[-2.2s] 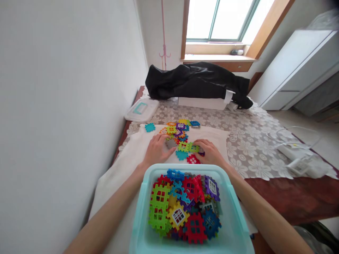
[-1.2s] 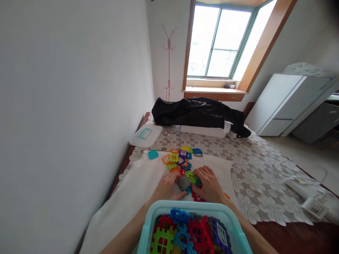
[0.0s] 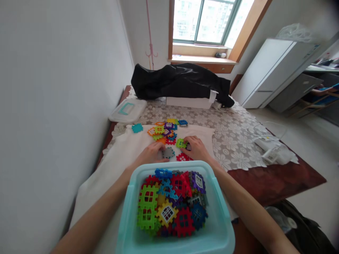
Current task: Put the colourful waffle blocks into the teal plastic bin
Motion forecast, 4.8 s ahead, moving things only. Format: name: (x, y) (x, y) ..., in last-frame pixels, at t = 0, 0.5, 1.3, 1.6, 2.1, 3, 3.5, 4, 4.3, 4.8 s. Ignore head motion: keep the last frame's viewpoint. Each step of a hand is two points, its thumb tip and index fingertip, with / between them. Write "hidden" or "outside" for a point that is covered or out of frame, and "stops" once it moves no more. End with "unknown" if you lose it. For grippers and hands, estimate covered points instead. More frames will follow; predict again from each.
grey waffle block: (167, 152) (168, 151) (149, 231) stops
bunch of lime green waffle blocks: (183, 144) (186, 140) (194, 183) stops
red window waffle block stack: (183, 157) (183, 157) (183, 157) (183, 157) (183, 157) (182, 154) (186, 146) (191, 147) (191, 152) (191, 147)
left hand: (168, 160)/(164, 152) (169, 157)/(160, 149) (145, 148)/(159, 155) (169, 154)/(165, 136) (161, 148)/(159, 137) (159, 147)/(157, 138) (160, 148)/(157, 140) (161, 149)/(159, 141) (159, 144)/(158, 138) (158, 147)/(160, 138)
right hand: (183, 149)/(184, 145) (188, 144)/(189, 140) (206, 159)/(189, 156) (181, 158)/(181, 138) (182, 150)/(180, 145) (181, 158)/(178, 151) (182, 150)/(181, 143) (188, 150)/(187, 145) (187, 157)/(186, 151) (190, 152)/(188, 146)

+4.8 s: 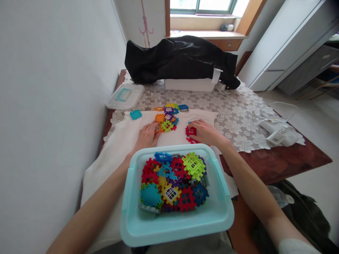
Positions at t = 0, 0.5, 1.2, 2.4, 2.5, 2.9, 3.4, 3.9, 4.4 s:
orange window waffle block stack: (158, 128) (158, 131) (155, 130) (162, 135) (163, 136) (167, 143) (161, 136) (155, 129) (135, 114)
red window waffle block stack: (191, 131) (189, 129) (187, 130) (179, 131) (180, 129) (182, 126) (176, 133) (176, 135) (174, 118)
left hand: (158, 133)/(159, 124) (162, 135)/(159, 128) (158, 133)/(156, 126) (165, 141)/(164, 133) (165, 141)/(164, 135) (166, 150)/(169, 143) (163, 142)/(164, 134) (159, 132)/(155, 127) (141, 116)/(136, 114)
right hand: (190, 137)/(188, 131) (187, 134)/(187, 129) (185, 134)/(184, 129) (177, 135)/(178, 132) (178, 134)/(179, 130) (178, 132)/(180, 127) (174, 139)/(172, 132) (175, 141)/(174, 134) (171, 123)/(172, 117)

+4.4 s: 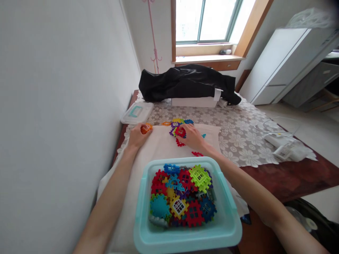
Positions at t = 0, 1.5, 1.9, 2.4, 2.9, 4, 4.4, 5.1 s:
orange window waffle block stack: (146, 128) (180, 141) (181, 143) (180, 143) (170, 135) (174, 135) stops
red window waffle block stack: (181, 132) (205, 133) (211, 152) (208, 150) (185, 132) (193, 153) (200, 153) (195, 150)
left hand: (151, 131)/(147, 128) (184, 147)/(179, 143) (183, 147)/(181, 143) (180, 149)/(177, 146) (173, 140)/(167, 137) (178, 138)/(177, 133) (175, 140)/(173, 134) (176, 139)/(172, 136)
right hand: (178, 137)/(179, 131) (199, 137)/(203, 132) (208, 156)/(211, 151) (203, 156)/(207, 149) (183, 137)/(184, 130) (194, 162)/(190, 152) (201, 162)/(198, 153) (196, 158)/(195, 151)

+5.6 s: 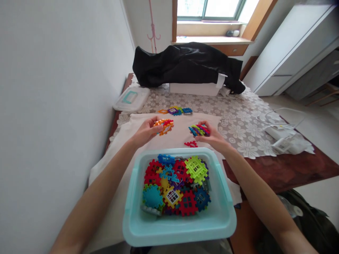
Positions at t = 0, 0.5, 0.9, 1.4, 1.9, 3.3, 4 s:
orange window waffle block stack: (164, 126) (166, 174) (152, 175) stops
red window waffle block stack: (200, 131) (203, 171) (203, 167) stops
blue triangular waffle block: (198, 127) (198, 127) (196, 127) (193, 127) (191, 126) hidden hidden
red triangular waffle block: (191, 144) (191, 144) (191, 144) (190, 139) (186, 132) (187, 131) hidden
bunch of blue and orange waffle blocks: (187, 111) (187, 111) (187, 111) (187, 111) (187, 111) (178, 137) (178, 132)
purple window waffle block: (173, 111) (173, 111) (173, 111) (173, 111) (179, 109) (181, 127) hidden
left hand: (167, 128)/(160, 126) (166, 205)/(167, 169) (162, 127)/(162, 130) (177, 120)/(168, 106) (179, 115)/(175, 108) (169, 138)/(176, 119) (177, 139)/(177, 126)
right hand: (194, 139)/(197, 129) (230, 203)/(195, 168) (197, 134)/(192, 132) (186, 139)/(184, 128) (183, 124)/(184, 118) (180, 132)/(182, 120) (181, 138)/(179, 126)

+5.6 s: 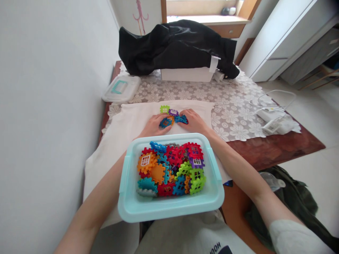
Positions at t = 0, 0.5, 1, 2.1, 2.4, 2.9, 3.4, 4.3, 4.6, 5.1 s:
blue triangular waffle block: (181, 119) (181, 119) (180, 121) (180, 118) (180, 119) (181, 118) (181, 115) (192, 137) (187, 147) (187, 147)
bunch of blue and orange waffle blocks: (166, 122) (166, 119) hidden (170, 122) (169, 122) (168, 122) (162, 111) (171, 177) stops
lime green window waffle block: (165, 109) (165, 109) (165, 109) (165, 109) (165, 109) (165, 109) (165, 109) (165, 109) (165, 109) (169, 120)
purple window waffle block: (173, 112) (173, 112) (173, 112) (173, 112) (173, 112) (173, 112) (173, 112) (173, 112) (173, 112) (177, 121)
left hand: (169, 127)/(170, 118) (170, 125)/(167, 111) unknown
right hand: (179, 123)/(179, 118) (179, 123)/(179, 119) (178, 125)/(178, 120) (178, 123)/(178, 116) (177, 124)/(177, 117) (178, 122)/(178, 118) (179, 118)/(178, 115) (200, 143)/(187, 136) (194, 113)/(179, 115) (176, 125)/(173, 119)

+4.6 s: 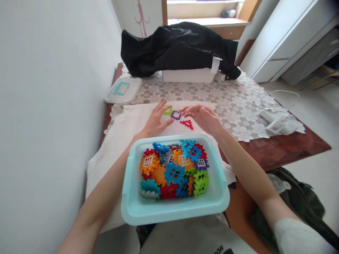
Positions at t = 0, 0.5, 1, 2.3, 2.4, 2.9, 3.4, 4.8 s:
teal plastic bin: (175, 179) (175, 179) (175, 179) (175, 179) (175, 179) (175, 179) (175, 179) (143, 183)
red triangular waffle block: (187, 124) (185, 125) (185, 125) (186, 127) (186, 127) (193, 124) (197, 157) (196, 182)
lime green window waffle block: (168, 111) (171, 120) (172, 122) (174, 124) (174, 125) (159, 106) (170, 160) hidden
purple window waffle block: (176, 115) (179, 122) (180, 121) hidden hidden (160, 111) hidden (133, 212)
left hand: (175, 121)/(173, 108) (172, 124)/(175, 118) (175, 129)/(173, 119) (174, 130)/(171, 122) (174, 131)/(170, 122) (152, 111)/(156, 109) (169, 154)/(177, 135) unknown
right hand: (197, 113)/(182, 116) (178, 125)/(175, 120) (179, 125)/(178, 118) (181, 130)/(176, 121) (184, 129)/(181, 118) (191, 125)/(195, 122) (192, 152)/(188, 147) (189, 115)/(190, 113)

